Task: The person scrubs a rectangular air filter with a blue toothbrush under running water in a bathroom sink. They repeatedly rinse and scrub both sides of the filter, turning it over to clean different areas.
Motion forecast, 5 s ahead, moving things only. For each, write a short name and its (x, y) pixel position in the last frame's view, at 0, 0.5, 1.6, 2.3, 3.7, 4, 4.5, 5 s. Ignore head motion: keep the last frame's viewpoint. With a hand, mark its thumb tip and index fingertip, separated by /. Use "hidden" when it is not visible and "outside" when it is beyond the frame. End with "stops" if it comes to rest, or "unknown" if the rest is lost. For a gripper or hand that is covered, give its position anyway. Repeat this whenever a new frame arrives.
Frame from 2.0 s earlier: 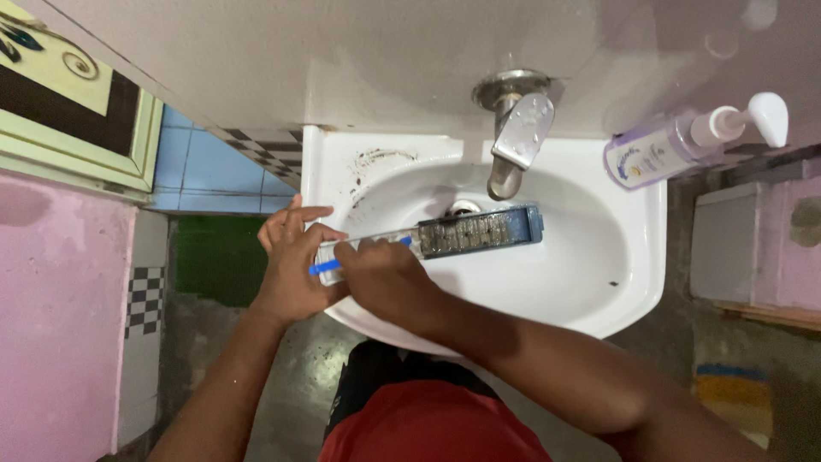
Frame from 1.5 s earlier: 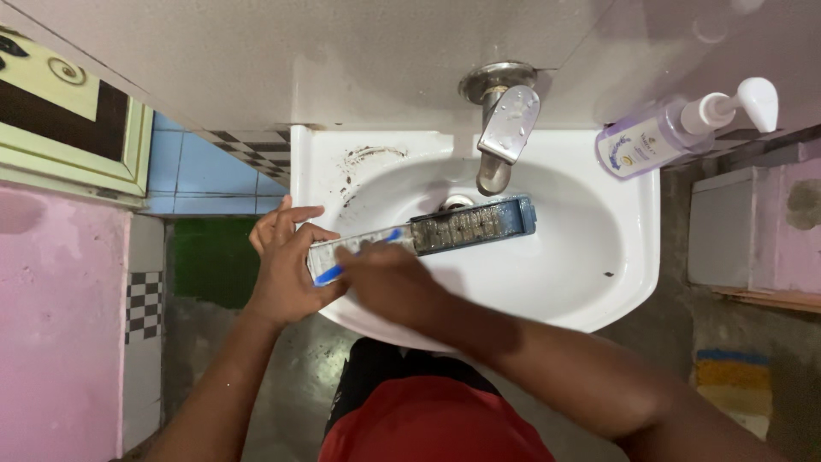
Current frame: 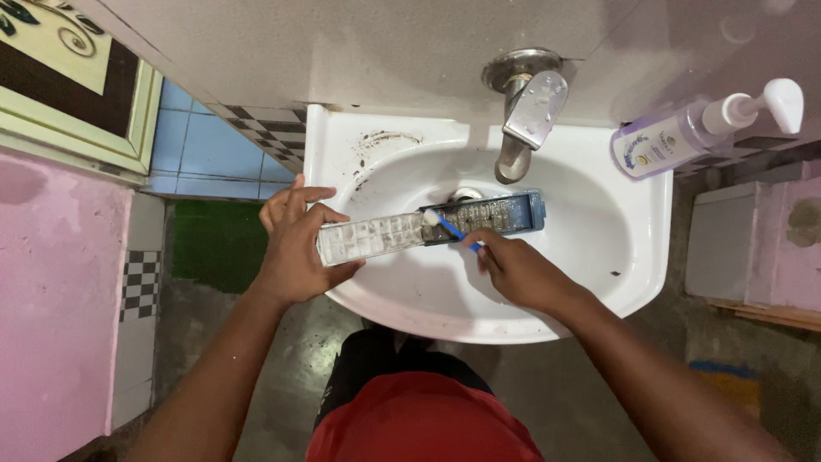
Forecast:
hinged blue and white rectangular filter: (428, 227) (427, 232) (431, 241) (432, 225) (430, 232) (425, 228) (445, 231) (451, 230)
blue toothbrush: (470, 241) (451, 246) (484, 261) (545, 291) (542, 275) (532, 300) (535, 305) (537, 311)
left hand: (358, 267)/(342, 227) (358, 266)/(342, 228) (359, 275)/(347, 225) (437, 231)/(438, 225) (412, 269)/(456, 248) (404, 259)/(468, 249) (419, 255)/(482, 241) (424, 253)/(485, 235)
right hand: (481, 258)/(469, 245) (484, 278)/(462, 241) (494, 273)/(491, 259) (556, 315)/(562, 299) (544, 310)/(526, 308) (558, 321)/(541, 294) (559, 340)/(541, 288) (568, 358)/(554, 305)

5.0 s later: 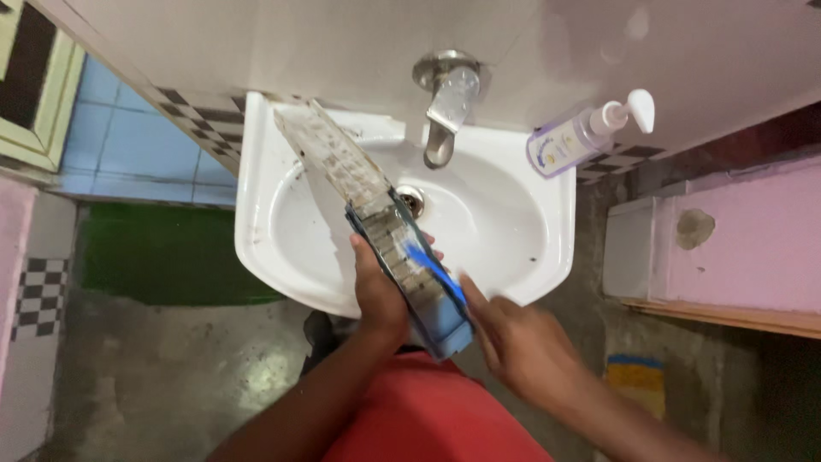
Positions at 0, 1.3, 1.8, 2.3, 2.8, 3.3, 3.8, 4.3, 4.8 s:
hinged blue and white rectangular filter: (376, 216) (391, 215) (395, 219) (406, 221) (402, 213) (386, 206) (403, 202) (395, 207) (393, 206)
blue toothbrush: (452, 286) (447, 246) (461, 279) (469, 275) (464, 297) (444, 277) (436, 246) (476, 313) (504, 328)
left hand: (350, 237)/(408, 221) (367, 242)/(422, 227) (370, 239)/(428, 223) (377, 245)/(432, 235) (380, 236)/(444, 225) (376, 236)/(439, 229) (382, 232)/(445, 221) (370, 229)/(434, 214) (367, 231)/(433, 216)
right hand: (477, 326)/(465, 280) (473, 283)/(458, 239) (488, 319)/(470, 266) (488, 305)/(477, 257) (491, 338)/(482, 286) (489, 333)/(463, 271) (473, 309)/(458, 254) (513, 375)/(488, 304) (551, 373)/(517, 312)

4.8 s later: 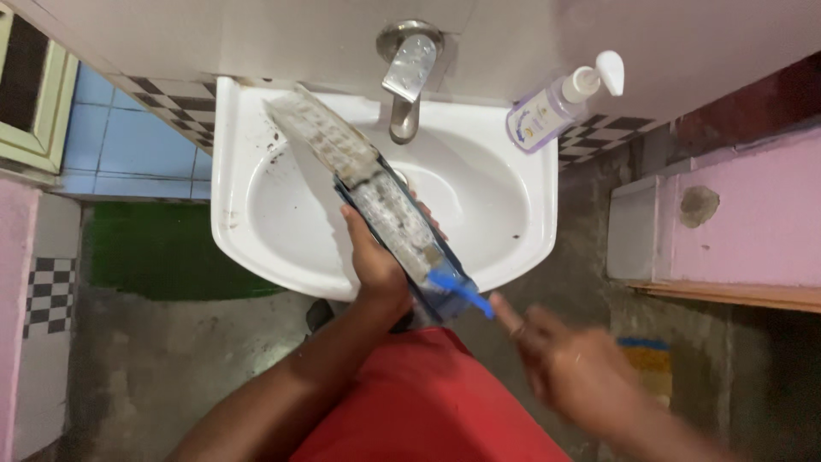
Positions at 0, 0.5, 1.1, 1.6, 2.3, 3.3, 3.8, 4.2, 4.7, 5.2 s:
hinged blue and white rectangular filter: (366, 186) (364, 176) (355, 171) (360, 171) (386, 180) (388, 196) (390, 200) (371, 187) (381, 180) (383, 182)
blue toothbrush: (482, 304) (466, 281) (468, 285) (486, 290) (440, 222) (422, 234) (418, 257) (438, 287) (419, 287) (417, 242)
left hand: (340, 212)/(408, 195) (343, 204)/(407, 188) (333, 198)/(399, 180) (338, 201)/(402, 187) (363, 208)/(420, 196) (366, 227)/(428, 221) (364, 226)/(425, 223) (359, 220)/(428, 229) (372, 226)/(401, 234) (406, 251)/(401, 211)
right hand: (530, 348)/(494, 287) (505, 344)/(481, 284) (505, 340)/(479, 280) (502, 329)/(495, 279) (471, 267)/(458, 226) (446, 256)/(441, 243) (438, 287)/(423, 250) (465, 320)/(446, 274) (437, 319)/(423, 267) (440, 292)/(423, 229)

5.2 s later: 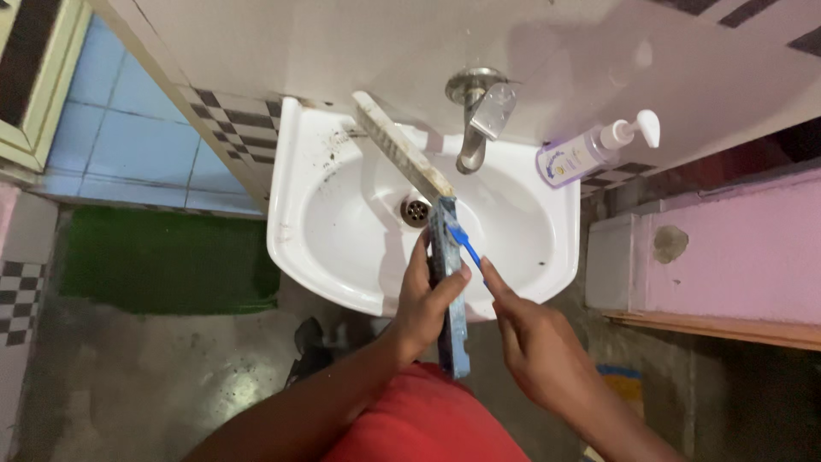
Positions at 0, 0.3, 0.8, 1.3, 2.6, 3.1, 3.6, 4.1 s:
hinged blue and white rectangular filter: (443, 207) (438, 203) (436, 197) (433, 196) (424, 195) (422, 204) (402, 214) (421, 215)
blue toothbrush: (480, 263) (470, 244) (462, 234) (460, 251) (450, 270) (504, 346) (449, 309) (495, 323)
left hand: (464, 271)/(454, 234) (462, 269)/(450, 219) (453, 263)/(446, 215) (449, 263)/(440, 213) (396, 230)/(425, 214) (408, 231)/(443, 236) (376, 225)/(439, 216) (396, 232)/(445, 215)
right hand: (501, 311)/(487, 252) (496, 298)/(477, 238) (490, 286)/(469, 228) (486, 308)/(464, 246) (477, 339)/(457, 274) (514, 376)/(506, 332) (474, 358)/(461, 310) (519, 360)/(503, 314)

